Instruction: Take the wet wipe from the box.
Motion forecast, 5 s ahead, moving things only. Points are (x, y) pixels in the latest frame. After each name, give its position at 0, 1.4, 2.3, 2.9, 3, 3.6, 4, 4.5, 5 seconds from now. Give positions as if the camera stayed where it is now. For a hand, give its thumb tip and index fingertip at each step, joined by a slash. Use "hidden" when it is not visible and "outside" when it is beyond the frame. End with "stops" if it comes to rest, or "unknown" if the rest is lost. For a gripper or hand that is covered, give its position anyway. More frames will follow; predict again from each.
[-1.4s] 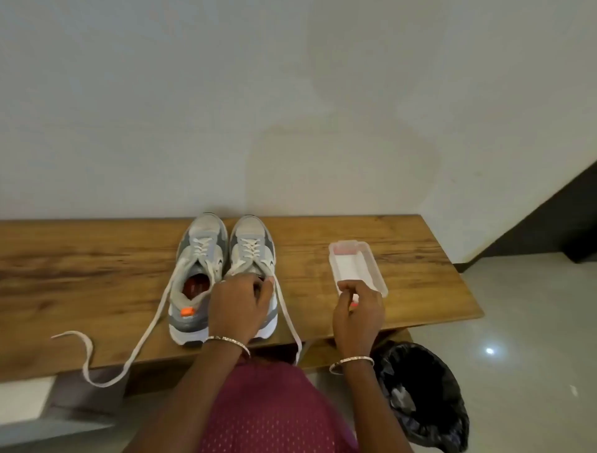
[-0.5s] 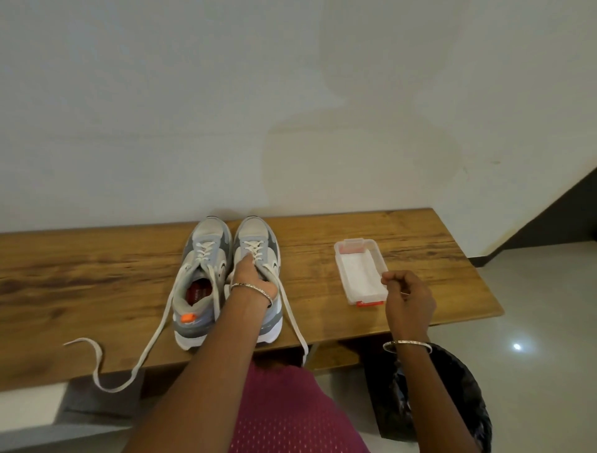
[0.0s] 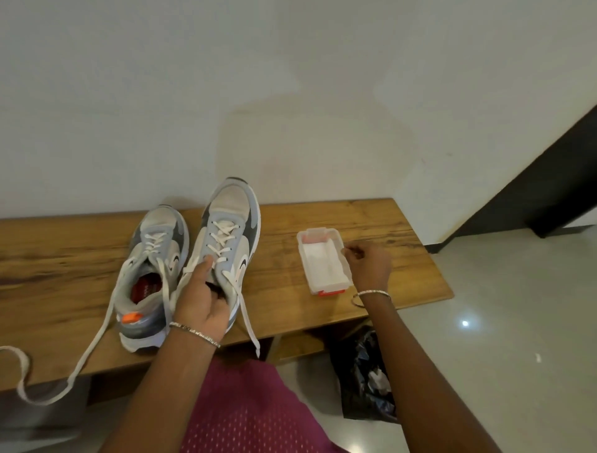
grey and white sneaker: (224, 250) (232, 241) stops
white wet wipe: (324, 264) (315, 253) (314, 256) (314, 261) (313, 260) (316, 256) (313, 257) (313, 259) (315, 239)
right hand: (346, 250)/(346, 246) (329, 245)/(326, 239) (320, 243)/(318, 235) (304, 240)/(298, 237) (305, 240)/(300, 238) (321, 232)/(320, 233) (323, 235)/(317, 235) (320, 241)/(314, 236) (322, 224)/(322, 216)

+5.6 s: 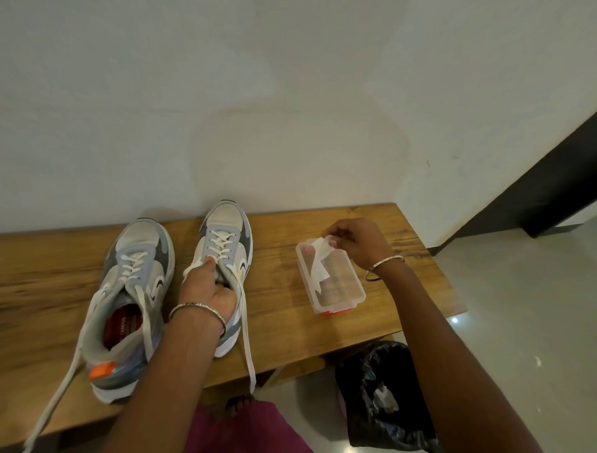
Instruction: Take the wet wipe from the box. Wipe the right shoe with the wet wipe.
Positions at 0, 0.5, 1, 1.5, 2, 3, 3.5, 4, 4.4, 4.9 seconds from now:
grey and white sneaker: (222, 266) (215, 283) (215, 283) (215, 283) (226, 277) (233, 271) (239, 300) (223, 380) (228, 416) (196, 367)
white wet wipe: (319, 262) (322, 261) (331, 255) (389, 251) (350, 301) (320, 348) (397, 374) outside hidden hidden
left hand: (217, 254)/(223, 251) (288, 252)/(291, 253) (317, 254)/(320, 249) (314, 262)/(316, 259) (221, 269)/(229, 278) (219, 260)/(220, 273) (208, 328)/(230, 313) outside unknown
right hand: (333, 243)/(325, 238) (342, 251)/(327, 252) (346, 261)/(337, 257) (402, 221)/(396, 219) (373, 275)/(363, 272) (348, 359)/(320, 323) (425, 383)/(407, 343) outside unknown

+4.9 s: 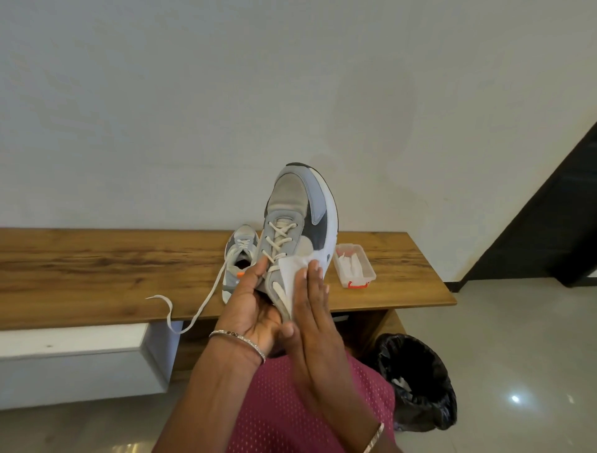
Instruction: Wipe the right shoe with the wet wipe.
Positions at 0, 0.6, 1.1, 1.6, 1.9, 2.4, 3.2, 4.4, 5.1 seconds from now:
grey and white sneaker: (295, 248) (297, 257) (304, 259) (306, 265) (306, 263) (298, 266) (289, 253) (289, 258) (298, 257)
white wet wipe: (295, 271) (302, 291) (288, 291) (303, 280) (304, 266) (305, 259) (287, 295) (326, 282) (331, 278)
left hand: (274, 256)/(296, 255) (282, 262)/(306, 262) (283, 264)/(305, 266) (287, 273)/(308, 273) (288, 271)/(308, 269) (279, 264)/(300, 265) (265, 259)/(290, 258) (267, 263)/(287, 257) (273, 265)/(293, 258)
right hand: (289, 309)/(308, 264) (310, 300)/(312, 281) (302, 310)/(300, 291) (313, 297)/(308, 281) (311, 289)/(307, 276) (309, 285)/(310, 268) (294, 310)/(294, 290) (328, 297)/(328, 281) (331, 294)/(333, 278)

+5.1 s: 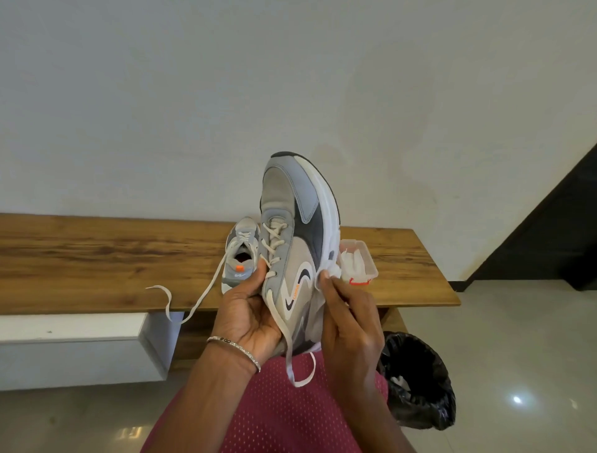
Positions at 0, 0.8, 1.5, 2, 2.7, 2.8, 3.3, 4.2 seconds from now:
grey and white sneaker: (297, 252) (304, 258) (307, 259) (302, 260) (300, 266) (298, 268) (301, 264) (305, 264)
white wet wipe: (327, 276) (345, 234) (335, 248) (328, 256) (330, 261) (339, 249) (326, 254) (351, 227)
left hand: (268, 260)/(289, 254) (285, 265)/(302, 262) (285, 270)/(300, 262) (281, 270)/(288, 263) (289, 271)/(287, 261) (290, 273)/(291, 264) (285, 269)/(295, 266) (281, 269)/(296, 264)
right hand: (327, 293)/(330, 276) (349, 247)/(352, 229) (343, 251)/(349, 234) (326, 271)/(325, 256) (345, 244)/(343, 234) (354, 230)/(351, 223) (348, 242)/(348, 231) (359, 251)/(359, 224)

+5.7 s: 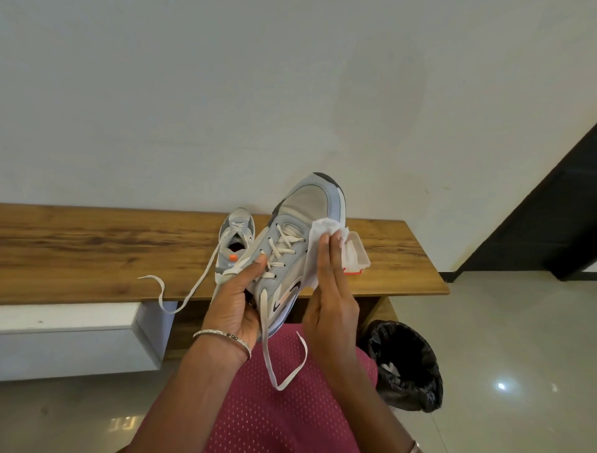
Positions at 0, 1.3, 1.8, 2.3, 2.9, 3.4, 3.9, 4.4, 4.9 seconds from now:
grey and white sneaker: (286, 254) (289, 262) (290, 273) (283, 277) (281, 274) (275, 266) (278, 268) (275, 264) (276, 261)
white wet wipe: (323, 238) (343, 225) (350, 213) (324, 237) (331, 238) (323, 233) (317, 236) (315, 236) (328, 228)
left hand: (271, 259)/(273, 251) (281, 267)/(279, 254) (290, 272)/(287, 266) (286, 279)/(282, 274) (290, 277)/(284, 271) (287, 268)/(276, 258) (292, 269)/(281, 257) (289, 270)/(274, 251) (289, 274)/(271, 252)
right hand: (327, 279)/(329, 235) (352, 238)/(361, 205) (367, 214)/(364, 210) (330, 262)/(334, 241) (343, 246)/(342, 237) (333, 242)/(330, 233) (333, 241)/(327, 231) (333, 237)/(334, 226) (346, 228)/(345, 219)

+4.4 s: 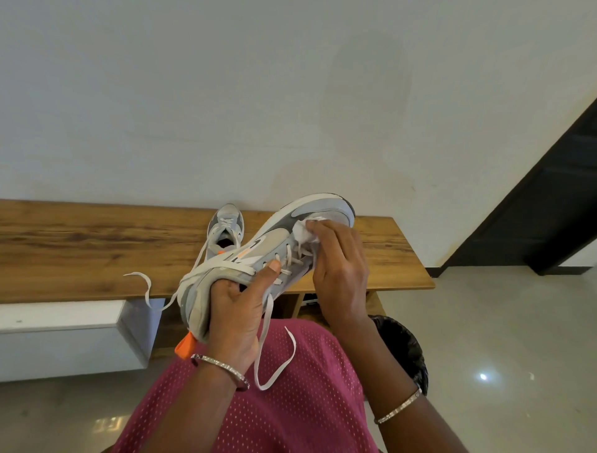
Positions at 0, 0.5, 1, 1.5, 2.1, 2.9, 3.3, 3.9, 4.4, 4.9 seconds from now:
grey and white sneaker: (264, 259) (265, 255) (265, 257) (259, 253) (256, 264) (243, 273) (236, 273) (247, 273) (250, 270) (246, 268)
white wet wipe: (304, 231) (317, 223) (312, 228) (340, 201) (334, 208) (328, 224) (307, 223) (294, 221) (344, 226) (349, 238)
left hand: (278, 265)/(264, 246) (279, 268)/(260, 247) (280, 271)/(258, 247) (277, 273)/(258, 246) (275, 265)/(259, 245) (279, 276)/(265, 252) (273, 278)/(258, 248) (282, 274)/(279, 259) (282, 279)/(270, 256) (274, 274)/(263, 257)
right hand: (322, 232)/(323, 221) (335, 222)/(334, 214) (330, 229)/(330, 220) (353, 215)/(348, 197) (348, 217)/(339, 202) (334, 235)/(333, 222) (315, 234)/(307, 221) (305, 237)/(293, 223) (347, 241)/(341, 224) (361, 252)/(355, 236)

